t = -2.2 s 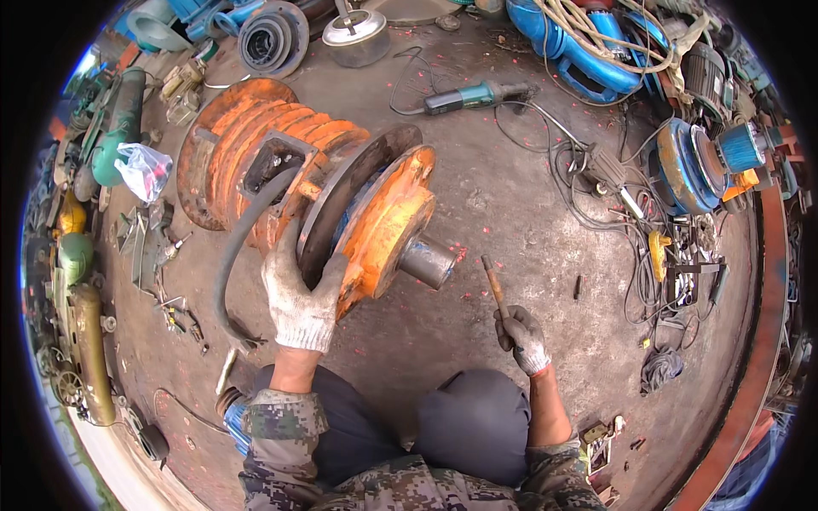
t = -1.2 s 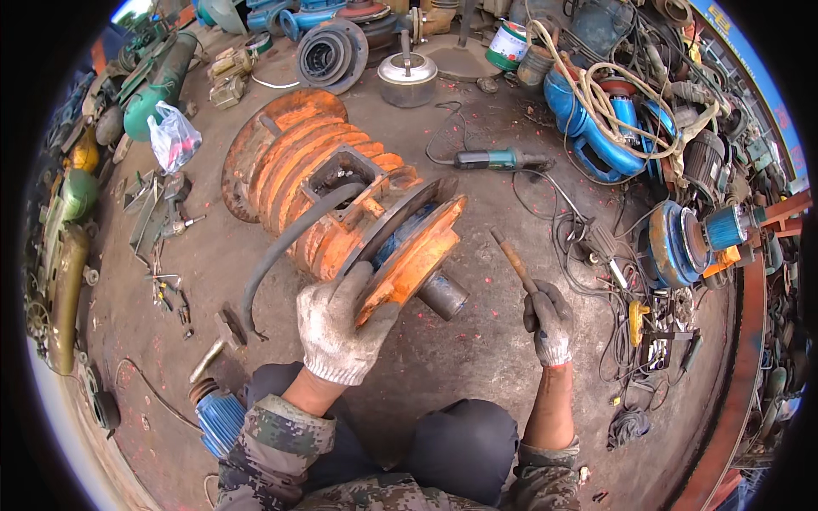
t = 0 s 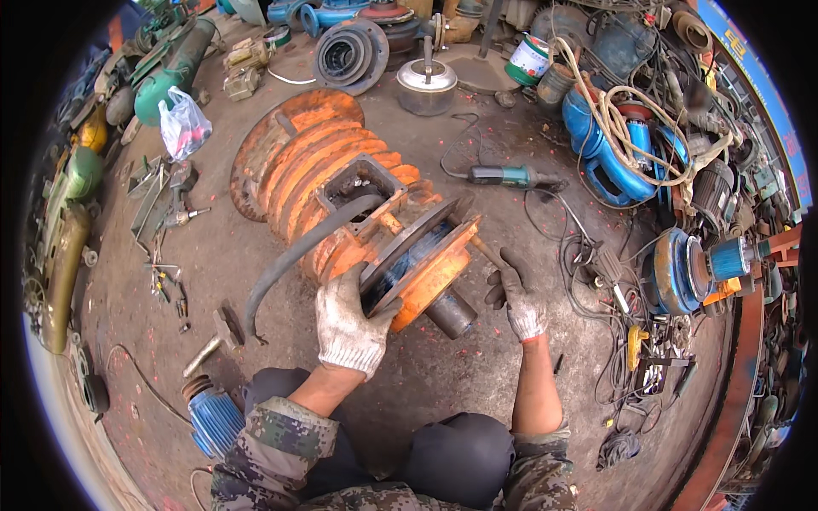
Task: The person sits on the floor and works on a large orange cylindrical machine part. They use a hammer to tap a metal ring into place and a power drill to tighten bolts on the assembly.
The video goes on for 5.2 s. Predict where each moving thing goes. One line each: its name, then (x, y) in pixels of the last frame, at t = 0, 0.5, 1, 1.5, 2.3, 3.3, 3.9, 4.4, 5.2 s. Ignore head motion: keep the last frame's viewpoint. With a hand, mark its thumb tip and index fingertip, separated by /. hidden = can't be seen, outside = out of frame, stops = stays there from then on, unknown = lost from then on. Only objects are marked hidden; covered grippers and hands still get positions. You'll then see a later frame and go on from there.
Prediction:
long rusty bolt: (489, 254) (487, 255) (488, 258) (494, 260) (506, 250) (495, 249) (493, 251) (477, 253) (495, 261)
round orange motor end cover: (427, 276) (425, 276) (425, 277) (429, 279) (430, 279) (423, 280) (427, 283) (422, 283) (419, 293)
left hand: (390, 304)/(360, 265) (389, 305)/(359, 266) (387, 306)/(359, 267) (395, 307)/(368, 266) (406, 305)/(375, 264) (393, 314)/(361, 269) (390, 313)/(363, 277) (389, 312)/(364, 279) (392, 315)/(358, 284)
right hand: (499, 273)/(501, 254) (512, 274)/(502, 280) (512, 271)/(501, 275) (512, 272)/(513, 268) (525, 263)/(519, 264) (502, 260)/(517, 266) (494, 262)/(514, 262) (489, 250)/(497, 231) (438, 211)/(433, 207)

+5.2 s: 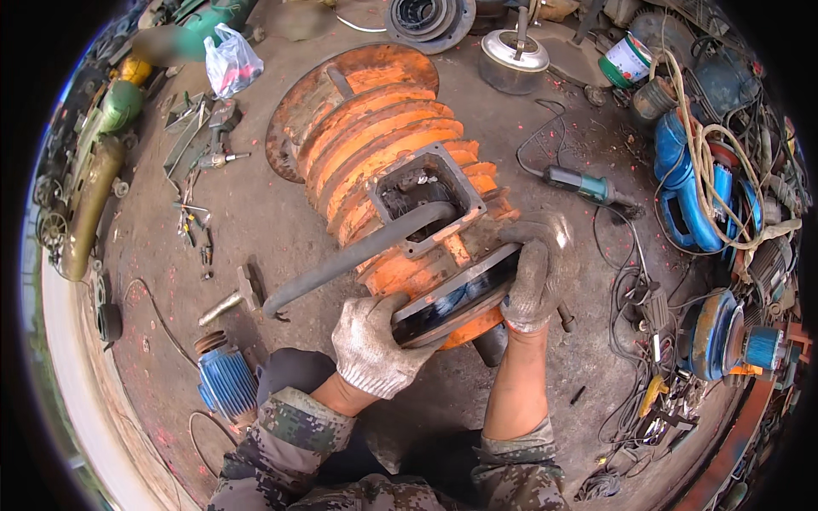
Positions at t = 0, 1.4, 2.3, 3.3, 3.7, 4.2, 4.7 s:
metal-handled sledge hammer: hidden (247, 297) (190, 316) (591, 418) (557, 392) (530, 435) (490, 425)
round orange motor end cover: (468, 319) (490, 320) (487, 347) (502, 337) (505, 312) (502, 295) (505, 309)
left hand: (431, 331)/(400, 293) (242, 299)/(244, 296) (191, 342)/(184, 320) (417, 335)/(391, 274) (446, 321)/(441, 245) (467, 316)/(471, 245) (465, 313)/(463, 243)
right hand: (517, 239)/(510, 228) (567, 242)/(554, 213) (418, 284)/(415, 272) (623, 387)/(611, 397) (580, 355)/(564, 372) (576, 389)/(566, 386) (524, 393)/(517, 393)

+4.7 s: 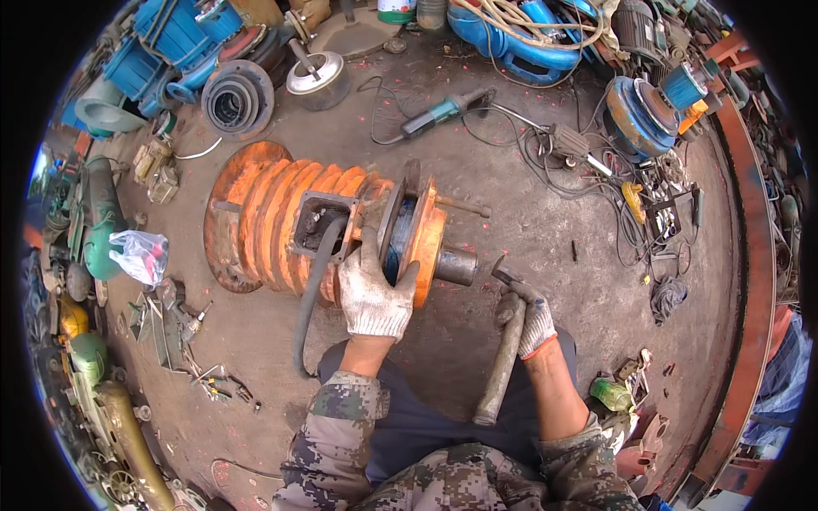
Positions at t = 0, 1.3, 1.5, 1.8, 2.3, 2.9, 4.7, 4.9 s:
metal-handled sledge hammer: (511, 326) (441, 325) (448, 322) (451, 328) (459, 326) (479, 318) (495, 315) (488, 317)
round orange motor end cover: (426, 244) (421, 252) (423, 253) (424, 260) (419, 268) (426, 262) stops
left hand: (411, 269)/(369, 232) (379, 264)/(331, 234) (383, 261)/(336, 230) (395, 259)/(349, 228) (359, 263)/(353, 236) (395, 260)/(353, 227) stops
right hand: (513, 285)/(508, 289) (447, 293)/(444, 297) (451, 294)/(448, 299) (453, 300)/(451, 305) (456, 302)/(456, 307) (478, 293)/(475, 298) (489, 302)/(488, 304) (480, 303)/(481, 304)

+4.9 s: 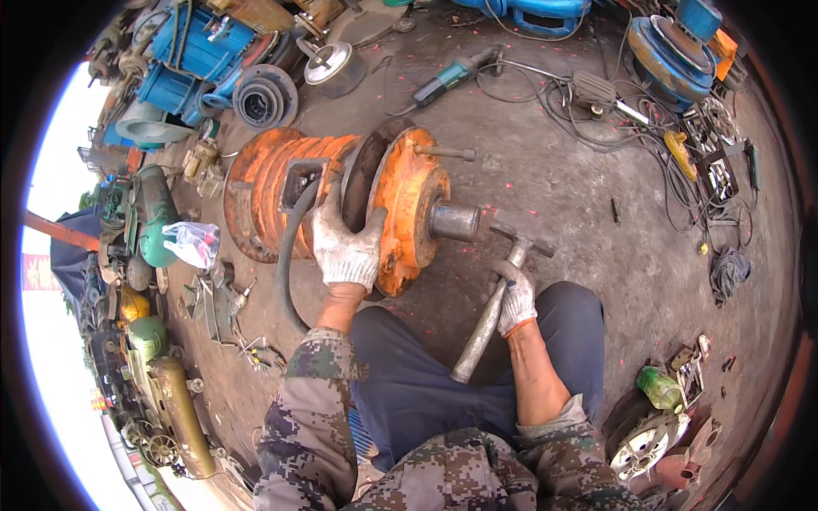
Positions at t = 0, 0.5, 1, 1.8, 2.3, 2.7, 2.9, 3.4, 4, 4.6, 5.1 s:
metal-handled sledge hammer: (506, 282) (509, 278) (525, 263) (469, 257) (474, 294) (442, 292) (471, 283) (487, 289) (468, 261) (505, 263) (519, 258)
right hand: (495, 265)/(498, 268) (499, 257)/(502, 268) (515, 231)/(514, 239) (453, 253)/(453, 259) (471, 276)/(473, 280) (433, 277)/(437, 279) (462, 271)/(466, 272) (480, 272)/(486, 271) (454, 257)/(459, 249) (485, 247)/(491, 242) (496, 240)/(499, 242)

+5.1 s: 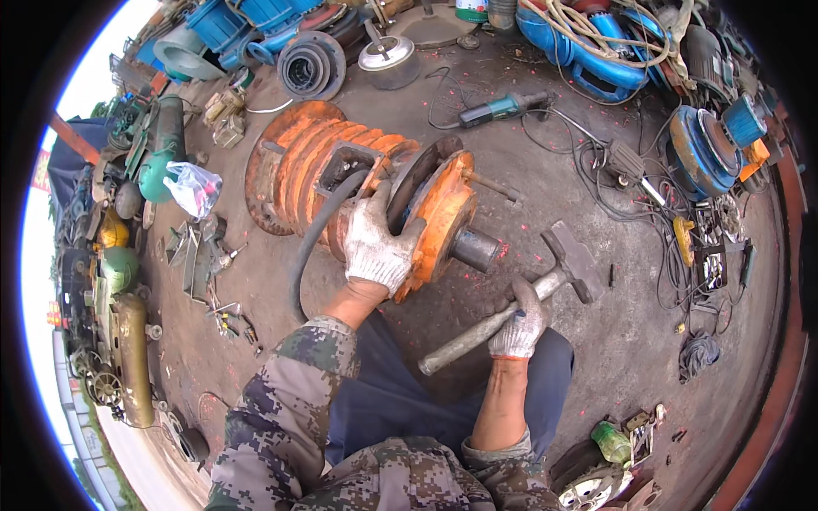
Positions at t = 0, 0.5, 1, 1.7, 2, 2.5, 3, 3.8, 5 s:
metal-handled sledge hammer: (528, 299) (488, 300) (512, 310) (588, 349) (586, 358) (573, 357) (581, 349) stops
short black bolt: (611, 275) (611, 275) (611, 275) (611, 275) (611, 275) (611, 275) (611, 275) (615, 273) (417, 281)
round orange motor end cover: (438, 224) (432, 213) (424, 209) (425, 195) (430, 196) (436, 210) (442, 223) (443, 224) (434, 225)
left hand: (417, 223)/(387, 186) (424, 224)/(392, 183) (430, 227)/(400, 189) (431, 226)/(393, 178) (430, 236)/(397, 189) (409, 232)/(377, 196) (399, 214)/(374, 178) (409, 212)/(393, 169) (413, 284)/(383, 266)
right hand: (511, 277)/(512, 279) (507, 273)/(508, 280) (561, 281)/(560, 279) (588, 366)/(583, 368) (581, 382)/(586, 385) (569, 378)/(576, 376) (562, 361)/(577, 361) (608, 274)/(612, 285) (442, 288)/(449, 275)

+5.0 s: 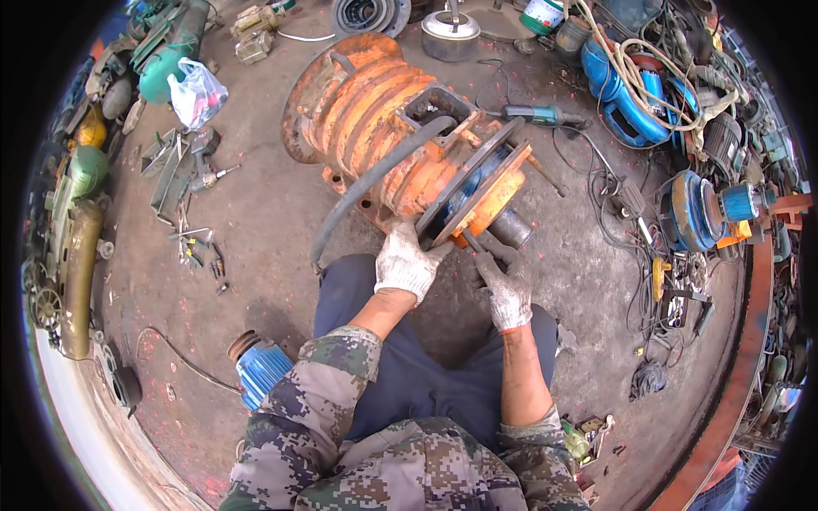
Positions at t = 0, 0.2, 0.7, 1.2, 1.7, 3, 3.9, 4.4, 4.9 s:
cordless impact drill: (203, 160) (203, 160) (203, 160) (203, 160) (203, 160) (203, 160) (203, 160) (207, 162) (225, 215)
round orange motor end cover: (487, 195) (486, 196) (486, 196) (491, 194) (489, 198) (458, 234) hidden hidden hidden
left hand: (450, 246)/(420, 220) (446, 243)/(419, 222) (449, 242)/(425, 223) (449, 241)/(427, 225) (449, 243)/(424, 224) (284, 269)/(285, 262) (205, 189)/(206, 174) (220, 183)/(219, 175) (254, 233)/(246, 220)
right hand: (482, 256)/(485, 246) (467, 248)/(478, 232) (459, 238)/(466, 233) (465, 237)/(473, 234) (469, 234)/(473, 236) (481, 163)/(485, 160) (503, 168)/(506, 163) (492, 174)/(499, 171) (467, 162)/(463, 155)

